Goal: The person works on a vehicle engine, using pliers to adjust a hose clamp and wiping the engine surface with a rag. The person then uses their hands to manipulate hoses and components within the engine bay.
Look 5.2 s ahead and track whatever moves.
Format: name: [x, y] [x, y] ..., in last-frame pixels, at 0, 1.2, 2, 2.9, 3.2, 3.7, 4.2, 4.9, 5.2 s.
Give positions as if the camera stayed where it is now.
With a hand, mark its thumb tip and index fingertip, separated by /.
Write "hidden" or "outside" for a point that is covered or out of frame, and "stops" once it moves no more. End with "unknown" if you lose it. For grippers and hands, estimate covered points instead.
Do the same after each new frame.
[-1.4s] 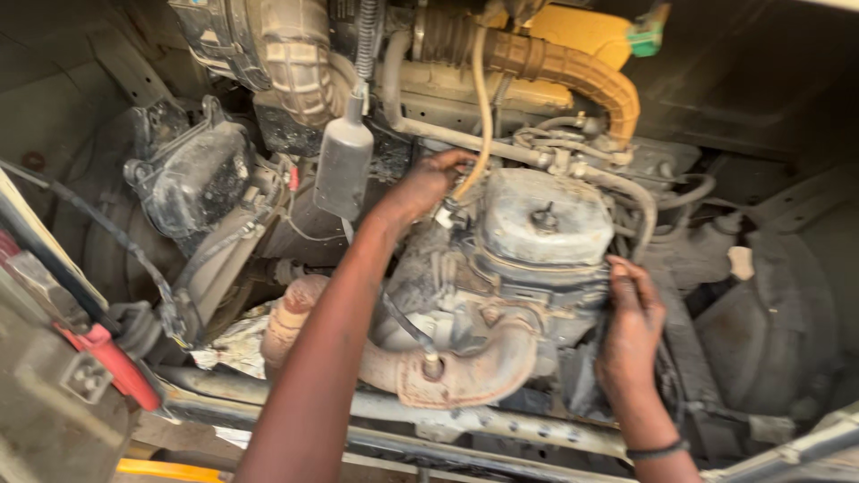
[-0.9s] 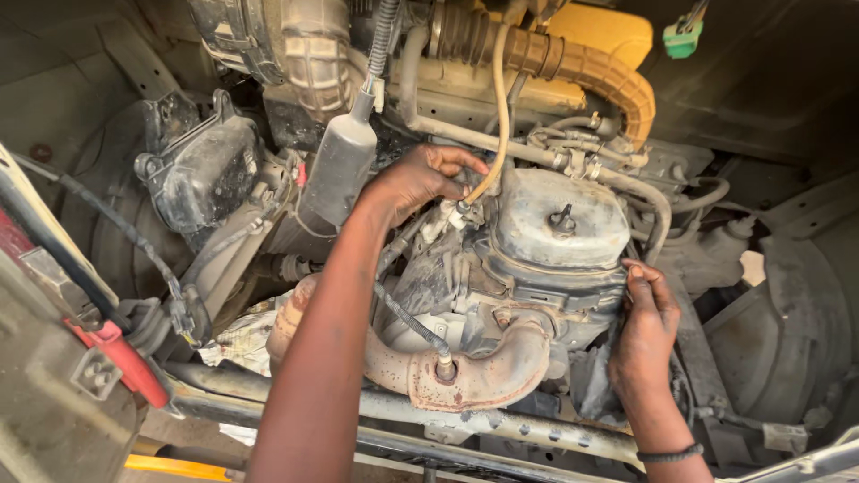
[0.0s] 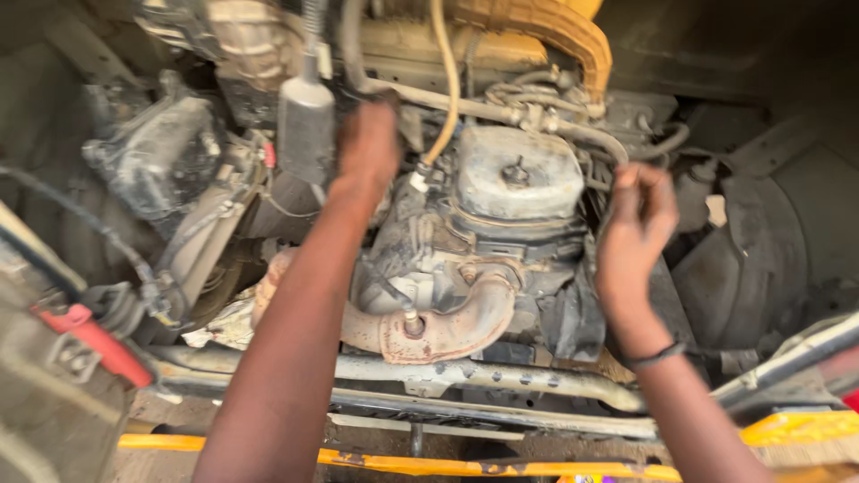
dirty grey rag: [407, 131] [437, 141] hidden [420, 154] [414, 166] [404, 185] [400, 189] [384, 219] [433, 166]
left hand: [384, 136]/[394, 116] [433, 139]/[437, 132] [434, 149]/[442, 143] [414, 143]/[417, 134] [419, 150]/[427, 146] [417, 166]/[425, 163] [412, 160]/[414, 150] [387, 182]/[391, 178] [415, 187]/[417, 165]
right hand: [616, 175]/[609, 176] [487, 123]/[482, 117] [482, 127]/[485, 116] [479, 123]/[481, 119] [479, 125]/[484, 112] [477, 124]/[487, 116] [472, 124]/[484, 115] [479, 119]/[490, 113] [475, 118]/[488, 114]

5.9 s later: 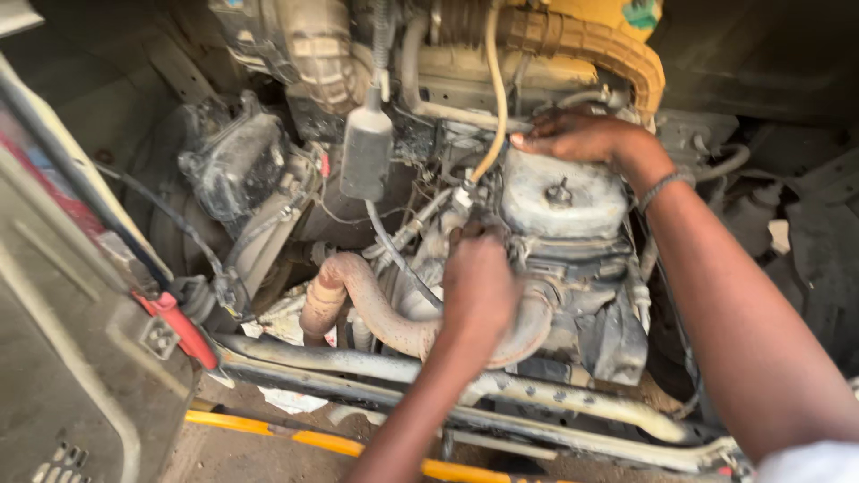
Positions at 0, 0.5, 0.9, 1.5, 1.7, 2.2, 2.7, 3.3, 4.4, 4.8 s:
dirty grey rag: [486, 231] [518, 257] [522, 262] [529, 277] [528, 294] [537, 283] [514, 269] [500, 233] [540, 214] [544, 218]
left hand: [503, 265]/[499, 233] [496, 262]/[496, 231] [508, 268]/[513, 246] [573, 333]/[572, 303] [500, 268]/[498, 251] [598, 286]/[588, 262] [508, 267]/[525, 252] [469, 221]/[483, 196] [567, 283]/[593, 238] [527, 284]/[569, 237]
right hand: [514, 145]/[529, 134] [510, 144]/[527, 137] [507, 144]/[527, 132] [515, 134]/[526, 133] [522, 131]/[527, 140] [513, 136]/[523, 129] [568, 127]/[573, 119] [566, 270]/[576, 244] [561, 291]/[595, 263] [600, 289]/[624, 267]

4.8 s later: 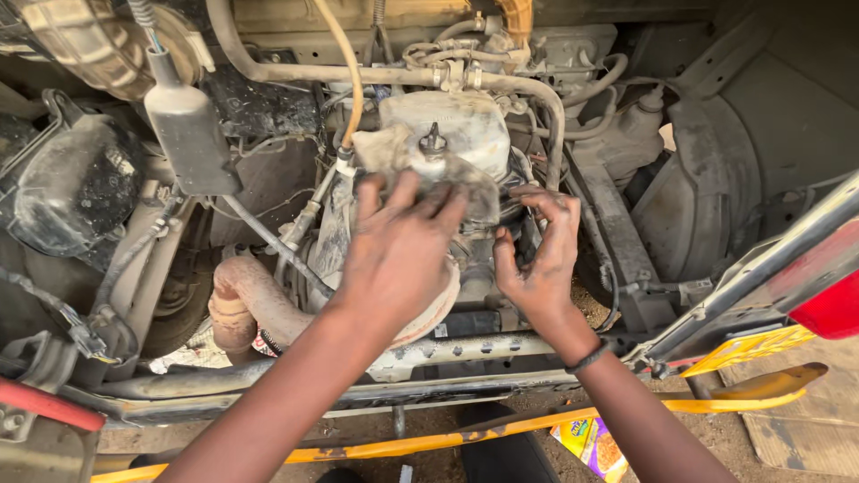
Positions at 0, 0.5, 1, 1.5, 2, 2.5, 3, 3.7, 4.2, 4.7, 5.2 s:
dirty grey rag: [423, 172] [301, 212] [299, 265] [350, 247] [358, 241] [366, 256] [363, 263] [377, 223] [384, 232] [356, 191] [452, 186]
black plastic engine shroud frame: [442, 207] [442, 207] [435, 203] [449, 196] [445, 187] [447, 199] [451, 195] [456, 95] [455, 108] [472, 88] [448, 100]
left hand: [425, 250]/[454, 187] [282, 241]/[279, 212] [413, 240]/[379, 203] [375, 209]/[391, 188] [382, 204]/[392, 192] [351, 180]/[350, 176] [361, 191]/[359, 185] [378, 94]/[369, 87] [391, 177]/[358, 199] [354, 190]/[362, 178] [507, 231]/[521, 199]
right hand: [504, 233]/[519, 205] [468, 245]/[474, 209] [487, 200]/[487, 188] [493, 213]/[504, 190] [507, 195]/[513, 184] [501, 214]/[529, 174] [519, 221]/[531, 193] [505, 147]/[517, 136] [476, 101]/[480, 73] [465, 123]/[486, 69] [490, 109]/[512, 65]

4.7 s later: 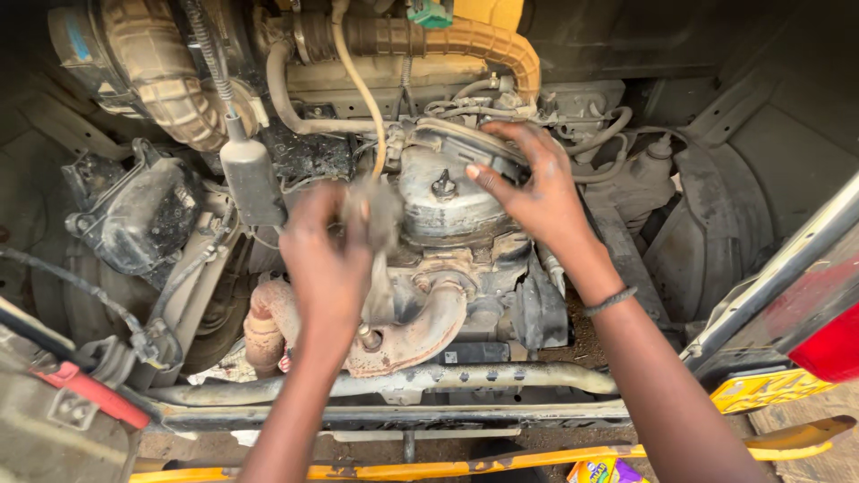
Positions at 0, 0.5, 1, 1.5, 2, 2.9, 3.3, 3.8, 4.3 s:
dirty grey rag: [376, 228] [462, 225] [397, 245] [464, 258] [441, 250] [432, 273] [450, 274] [448, 270] [320, 260]
black plastic engine shroud frame: [472, 145] [452, 154] [468, 168] stops
left hand: [374, 226]/[381, 217] [511, 265]/[525, 237] [398, 248]/[397, 227] [513, 284]/[528, 237] [443, 260]/[423, 237] [392, 239]/[394, 232] [426, 237]/[416, 233] [371, 241]/[366, 245] [298, 245]/[288, 251]
right hand: [470, 172]/[488, 128] [491, 160]/[510, 125] [560, 154]/[558, 152] [566, 183]/[565, 180] [540, 218]/[538, 216] [557, 259]/[555, 254] [523, 258]/[523, 246] [495, 250]/[502, 240] [529, 199]/[537, 195]

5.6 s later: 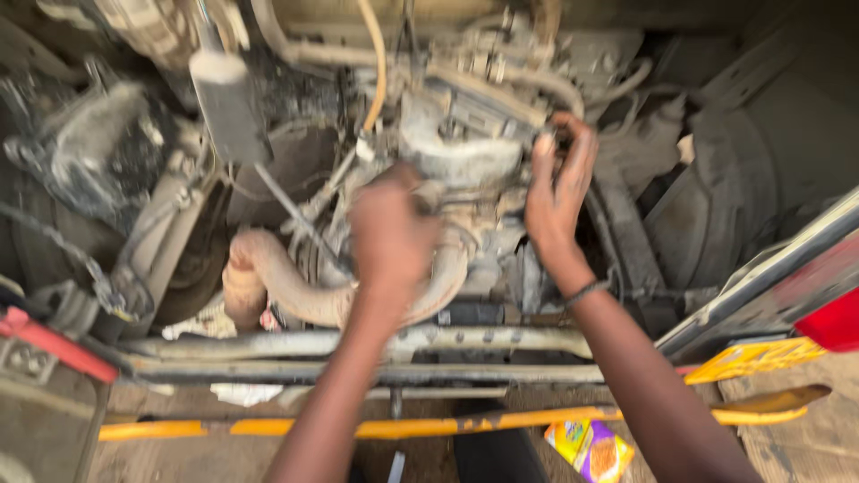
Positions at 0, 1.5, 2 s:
dirty grey rag: [419, 201] [546, 100] [584, 43]
black plastic engine shroud frame: [486, 105] outside [545, 9]
left hand: [415, 211]/[412, 188] [529, 80]/[513, 47] [590, 58]/[591, 30]
right hand: [538, 138]/[549, 119] [574, 10]/[556, 8] outside

